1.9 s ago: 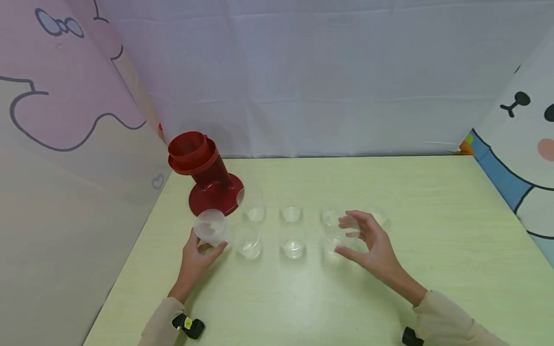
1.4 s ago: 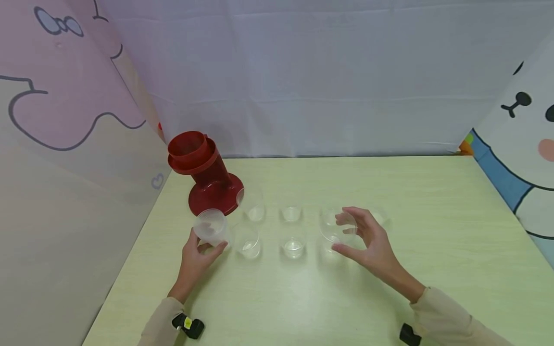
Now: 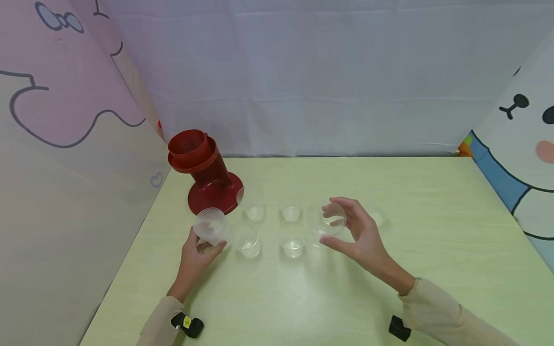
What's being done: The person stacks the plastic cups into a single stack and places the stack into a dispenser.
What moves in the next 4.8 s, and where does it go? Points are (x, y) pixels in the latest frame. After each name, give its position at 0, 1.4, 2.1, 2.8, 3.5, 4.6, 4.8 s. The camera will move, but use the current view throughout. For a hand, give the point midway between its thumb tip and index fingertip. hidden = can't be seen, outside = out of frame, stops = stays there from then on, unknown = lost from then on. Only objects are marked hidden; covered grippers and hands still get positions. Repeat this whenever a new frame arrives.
clear plastic cup: (327, 226) (309, 221) (298, 220) (291, 218) (283, 217) (268, 213) (265, 213)
right hand: (326, 220) (305, 216) (296, 215) (288, 215) (281, 212) (267, 209) (264, 209)

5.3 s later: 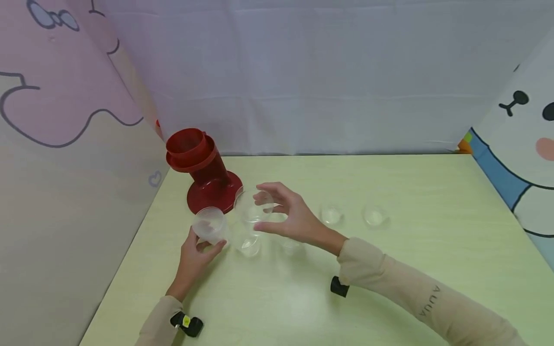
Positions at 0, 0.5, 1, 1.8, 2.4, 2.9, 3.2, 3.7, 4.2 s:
clear plastic cup: (256, 210) (250, 210) (243, 210) (235, 208) (230, 205) (223, 203) (218, 205) (211, 205) (203, 207)
right hand: (254, 207) (249, 206) (243, 205) (234, 204) (229, 201) (223, 200) (218, 201) (209, 200) (201, 203)

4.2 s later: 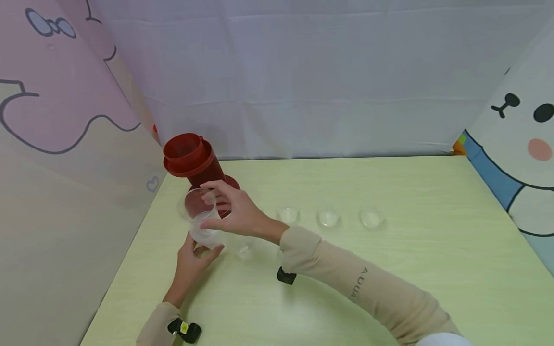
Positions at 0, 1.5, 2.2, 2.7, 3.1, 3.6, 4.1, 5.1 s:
clear plastic cup: (201, 211) (204, 226) stops
right hand: (199, 207) (204, 221) (205, 226) (210, 220) (214, 217) (223, 216) (232, 218) (250, 228)

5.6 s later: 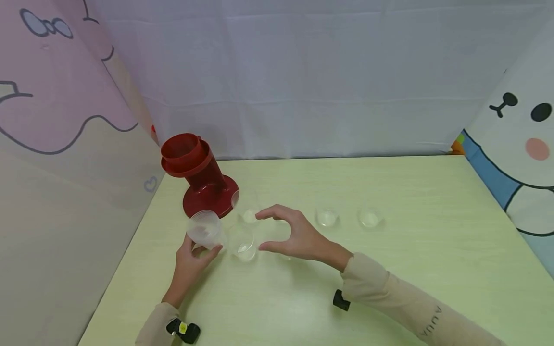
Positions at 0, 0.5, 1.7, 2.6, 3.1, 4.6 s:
right hand: (256, 232) (267, 234) (282, 235) (288, 237) (287, 239) (285, 240)

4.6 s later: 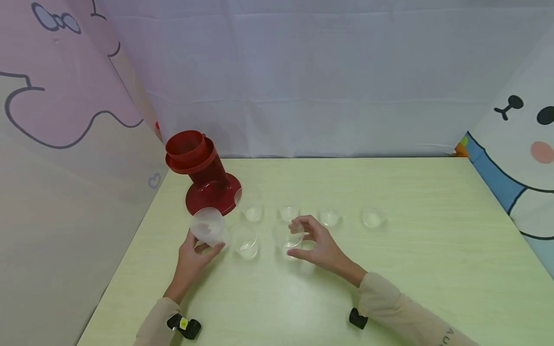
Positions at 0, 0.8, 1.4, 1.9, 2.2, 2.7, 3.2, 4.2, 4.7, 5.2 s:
clear plastic cup: (289, 238) (288, 234) (285, 231) (284, 227) (283, 225) (279, 222) (274, 219) (262, 213) (254, 210) (245, 210)
right hand: (288, 238) (287, 234) (284, 230) (283, 227) (281, 225) (278, 221) (273, 218) (263, 210) (255, 207) (246, 208)

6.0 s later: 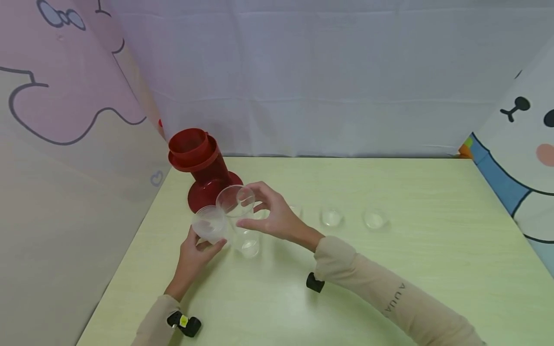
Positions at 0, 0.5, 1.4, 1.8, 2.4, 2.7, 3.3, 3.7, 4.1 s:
clear plastic cup: (238, 208) (232, 207) (222, 204) (216, 203) (208, 201) (205, 201) (201, 207) (204, 209) (207, 213)
right hand: (239, 207) (233, 207) (223, 203) (217, 202) (209, 197) (205, 198) (201, 202) (203, 205) (205, 208)

